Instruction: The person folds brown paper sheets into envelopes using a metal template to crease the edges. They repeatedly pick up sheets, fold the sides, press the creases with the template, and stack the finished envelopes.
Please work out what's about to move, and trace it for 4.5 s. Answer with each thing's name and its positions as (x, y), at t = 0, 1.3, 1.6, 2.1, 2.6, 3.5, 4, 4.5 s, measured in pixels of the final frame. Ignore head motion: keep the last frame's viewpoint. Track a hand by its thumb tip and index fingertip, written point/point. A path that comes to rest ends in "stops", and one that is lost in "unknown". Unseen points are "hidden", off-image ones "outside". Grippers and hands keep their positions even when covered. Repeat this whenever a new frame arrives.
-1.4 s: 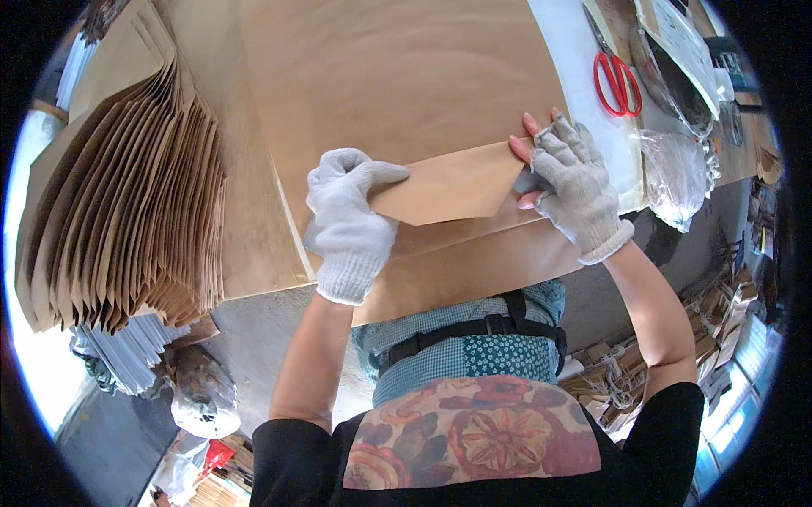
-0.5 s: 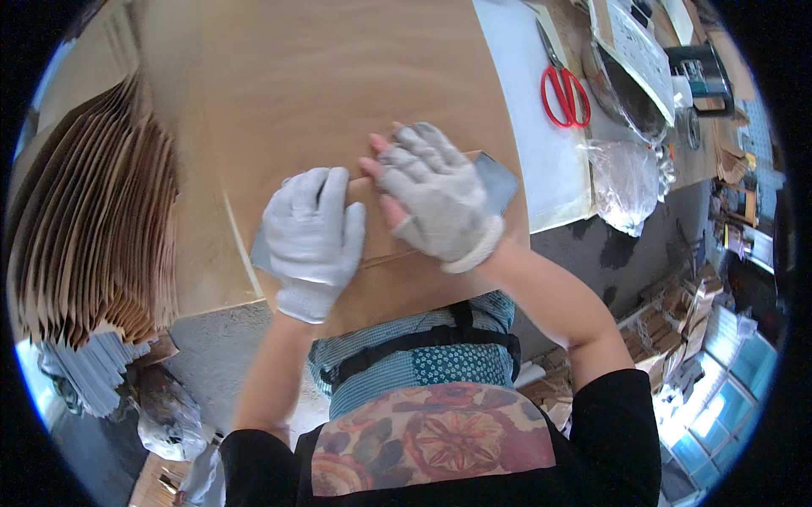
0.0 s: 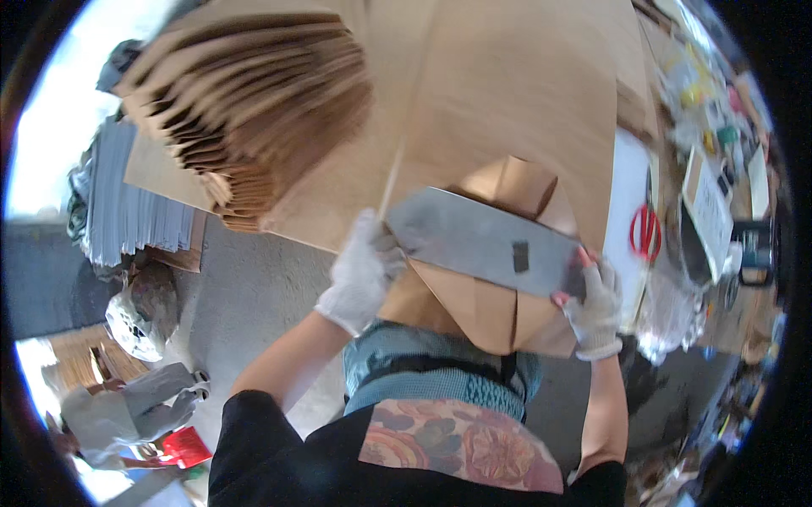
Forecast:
flat metal template plate: (488, 243) (540, 134) stops
brown paper envelope sheet: (507, 158) (239, 26) hidden hidden hidden hidden hidden hidden
brown paper envelope sheet: (412, 308) (499, 195) (509, 171) (512, 172) (517, 161) (533, 183) (532, 200) (526, 191)
left hand: (382, 217)/(401, 232) (365, 260)/(386, 253) (405, 201)/(385, 219) (457, 197)/(454, 173) (465, 193)/(459, 172) (488, 251)/(527, 228) (511, 304)/(508, 284) (527, 258)/(524, 251)
right hand: (570, 294)/(590, 250) (600, 336)/(601, 326) (637, 244)/(632, 241) (609, 231)/(614, 228) (495, 209)/(500, 179) (579, 256)/(581, 242) (608, 261)/(609, 243) (562, 296)/(578, 266)

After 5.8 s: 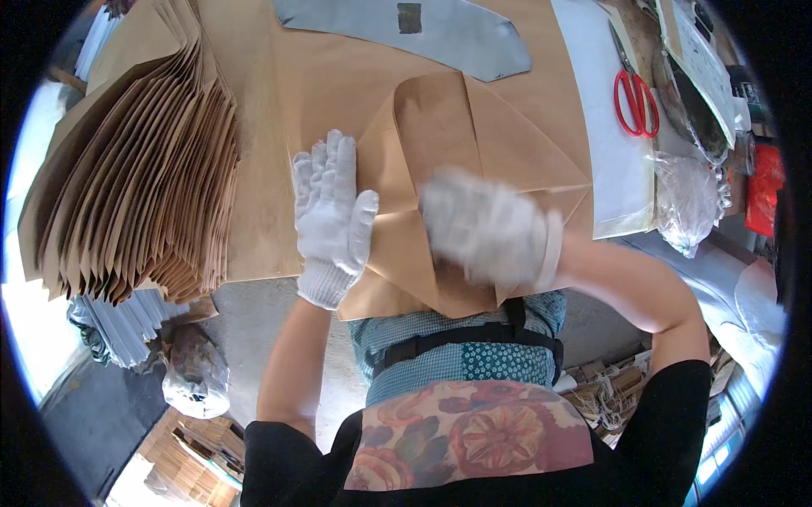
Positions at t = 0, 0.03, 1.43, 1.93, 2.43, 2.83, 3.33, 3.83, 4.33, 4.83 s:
flat metal template plate: (406, 25) (406, 25) (402, 20) outside (446, 202) (438, 205) (443, 202) (450, 162) (536, 192) (565, 180)
brown paper envelope sheet: (438, 133) (441, 132) (428, 59) (436, 67) (419, 103) (419, 103) (439, 132) (440, 126) (422, 112) (444, 96)
left hand: (377, 195)/(343, 140) (381, 194)/(347, 140) (389, 217)/(357, 154) (380, 222)/(355, 172) (350, 251)/(344, 221) (345, 253)/(344, 237) (396, 264)/(397, 251) (403, 196)/(373, 141) (388, 196)/(409, 173) (401, 209)/(394, 171)
right hand: (463, 240)/(442, 213) (463, 279)/(442, 262) (481, 72)/(489, 38) (547, 72)/(547, 46) (591, 170)/(585, 149) (577, 171)/(584, 150) (567, 213)/(565, 182) (538, 203)/(534, 140) (537, 211)/(529, 148) (462, 199)/(446, 162)

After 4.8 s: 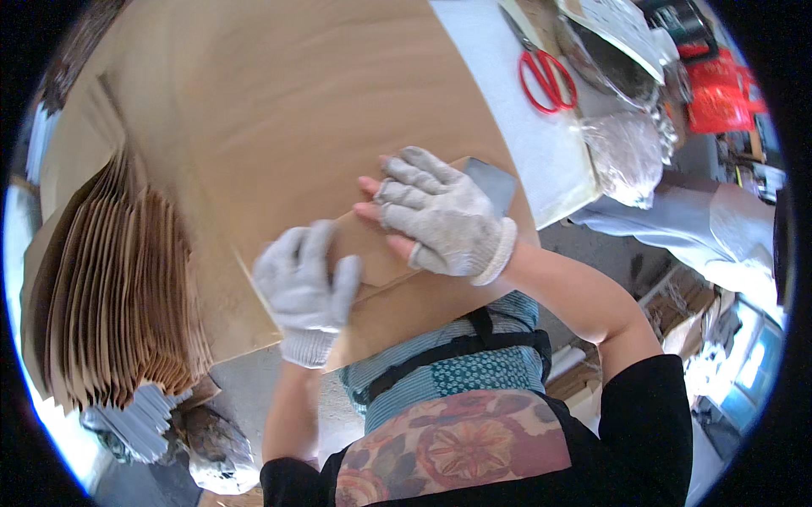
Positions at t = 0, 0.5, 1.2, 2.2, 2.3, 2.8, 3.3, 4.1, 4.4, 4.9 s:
flat metal template plate: (490, 185) (490, 185) (370, 181) (348, 62) stops
brown paper envelope sheet: (349, 146) (365, 83) (343, 65) hidden hidden hidden hidden hidden hidden hidden
brown paper envelope sheet: (412, 311) (412, 311) (412, 311) (412, 311) (412, 311) (412, 311) (412, 311) (412, 311) (344, 186) (311, 172)
left hand: (343, 261)/(326, 229) (341, 237)/(326, 210) (229, 239)/(243, 232) (80, 398)/(74, 375) (264, 475)/(270, 425) (565, 492)/(590, 441) (611, 425)/(580, 430) (625, 378)/(628, 365) (343, 309)/(347, 290) (274, 282)/(273, 285)
right hand: (395, 236)/(370, 207) (385, 223)/(367, 191) (480, 169)/(477, 126) (527, 196)/(522, 174) (525, 222)/(522, 197) (520, 237)/(518, 202) (520, 237)/(517, 209) (519, 236)/(515, 210) (539, 267)/(523, 242) (556, 113)/(550, 102)

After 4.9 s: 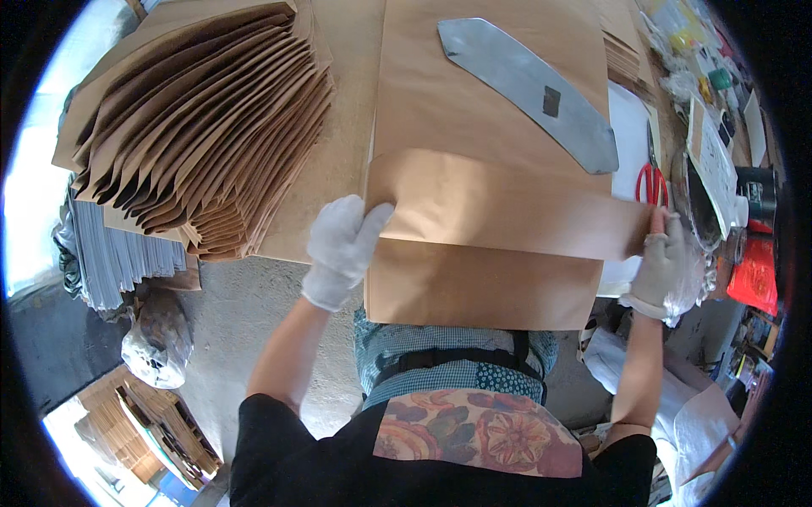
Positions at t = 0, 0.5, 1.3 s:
brown paper envelope sheet: (495, 152) (490, 140) (507, 130)
left hand: (382, 216)/(376, 218) (427, 182)/(435, 157) (470, 237)/(479, 186)
right hand: (650, 218)/(648, 209) (613, 196)/(614, 209) (598, 197)/(611, 172)

